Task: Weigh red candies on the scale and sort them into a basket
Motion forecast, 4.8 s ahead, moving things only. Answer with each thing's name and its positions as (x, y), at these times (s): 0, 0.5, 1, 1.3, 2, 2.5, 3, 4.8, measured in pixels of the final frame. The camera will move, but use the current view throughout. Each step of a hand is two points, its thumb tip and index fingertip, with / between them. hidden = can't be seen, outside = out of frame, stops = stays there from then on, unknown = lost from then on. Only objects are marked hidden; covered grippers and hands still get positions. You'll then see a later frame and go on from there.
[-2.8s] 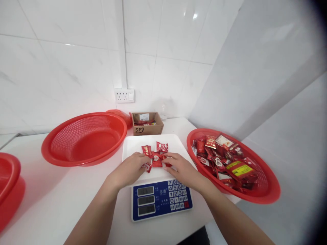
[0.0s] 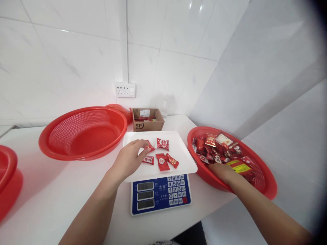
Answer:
small red candy with white label: (148, 160) (148, 160) hidden hidden hidden (151, 159) (150, 160) (120, 166)
dark red candy packet: hidden (210, 160) (173, 164) (172, 161) (171, 161) (174, 156) (167, 146) hidden
left hand: (147, 147)/(149, 147) (148, 149)/(151, 150) (171, 165)/(172, 155) (168, 164)/(168, 157) (162, 157)/(161, 163) (150, 160)/(153, 161) (157, 166)/(156, 147) (148, 161)/(149, 158)

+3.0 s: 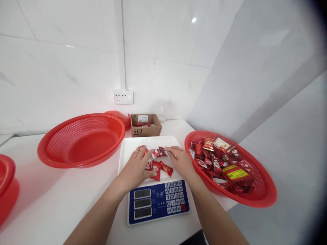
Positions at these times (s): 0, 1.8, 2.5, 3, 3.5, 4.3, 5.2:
red candy with gold lettering: (143, 152) (143, 152) (153, 158) (116, 149) (83, 140) stops
square red and white candy: (156, 153) (156, 153) (156, 153) (156, 153) (161, 155) (108, 145) (108, 145)
small red candy with white label: (148, 165) (120, 172) (88, 151) stops
red candy with round emblem: (155, 171) (155, 171) (155, 171) (155, 171) (155, 171) (155, 171) (142, 145)
dark red candy packet: (163, 151) hidden hidden (193, 189) (191, 191) (189, 191) hidden
left hand: (154, 172)/(153, 152) (144, 167)/(145, 164) (152, 164)/(157, 151) (120, 144)/(126, 138) (160, 160)/(160, 151) (136, 150)/(136, 142) (147, 145)/(141, 147)

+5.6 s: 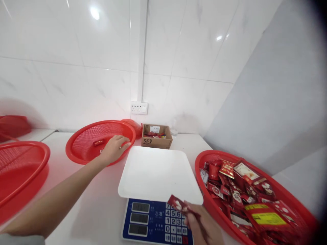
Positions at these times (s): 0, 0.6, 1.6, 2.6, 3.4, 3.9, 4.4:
red candy with round emblem: (135, 154) (97, 153) stops
dark red candy packet: hidden (179, 175) (146, 162) stops
red candy with yellow lettering: hidden hidden hidden hidden hidden (209, 169) (167, 176)
long red and white candy packet: hidden hidden hidden hidden hidden (217, 173) (181, 175)
left hand: (132, 144)/(130, 145) (152, 171)/(148, 175) (149, 183)/(143, 184) (139, 170)/(129, 172) (144, 167)/(136, 167) (151, 167)/(146, 165) (167, 176)/(166, 173)

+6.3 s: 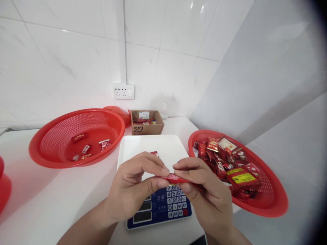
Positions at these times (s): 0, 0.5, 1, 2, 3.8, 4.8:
red candy with yellow lettering: (174, 179) (174, 176) (170, 176) (164, 155) (164, 151) (164, 151)
long red and white candy packet: (197, 182) (200, 182) (191, 183) (174, 156) (171, 167) (171, 167)
left hand: (170, 182)/(173, 177) (171, 179)/(167, 171) (177, 179)/(166, 189) (133, 142)/(142, 145) (149, 150)/(152, 151) (148, 149)/(152, 151)
right hand: (178, 181)/(173, 176) (181, 174)/(174, 175) (176, 187)/(174, 186) (168, 153)/(169, 153) (202, 182)/(199, 180) (207, 180)/(194, 172)

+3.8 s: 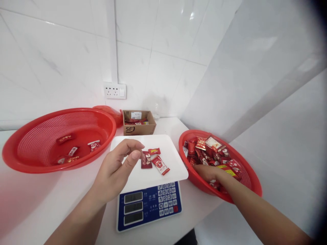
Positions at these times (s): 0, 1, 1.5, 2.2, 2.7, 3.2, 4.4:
large red and gold candy packet: hidden hidden hidden hidden (189, 164) (195, 165) (155, 147)
red candy with cartoon face: hidden hidden hidden hidden hidden (204, 149) (171, 137)
left hand: (139, 149)/(143, 150) (138, 148)/(143, 150) (139, 148)/(143, 151) (146, 153)/(149, 156) (151, 155)/(152, 157) (154, 154)/(155, 159) (147, 141)/(145, 142)
right hand: (191, 179)/(188, 177) (196, 177)/(184, 170) (193, 172)/(184, 156) (183, 150)/(183, 148) (188, 164)/(184, 158) (202, 150)/(197, 149) (170, 140)/(165, 148)

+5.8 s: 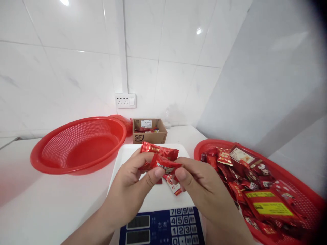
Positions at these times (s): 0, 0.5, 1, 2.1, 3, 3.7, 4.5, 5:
large red and gold candy packet: (159, 151) (170, 152) (178, 159) stops
red candy with cartoon face: (166, 165) (167, 165) (154, 157) (175, 182) (170, 173) (174, 180) (178, 186) (175, 181)
left hand: (164, 165)/(170, 166) (162, 164)/(166, 160) (157, 156)/(156, 158) (174, 176)/(170, 192) (170, 172)/(169, 179) (164, 175)/(167, 188) (168, 186)/(177, 194) (178, 198)/(174, 176)
right hand: (172, 166)/(166, 181) (183, 153)/(181, 162) (183, 145)/(182, 141) (174, 163)/(187, 185) (180, 167)/(179, 178) (184, 172)/(187, 185) (191, 174)/(194, 187) (189, 178)/(189, 184)

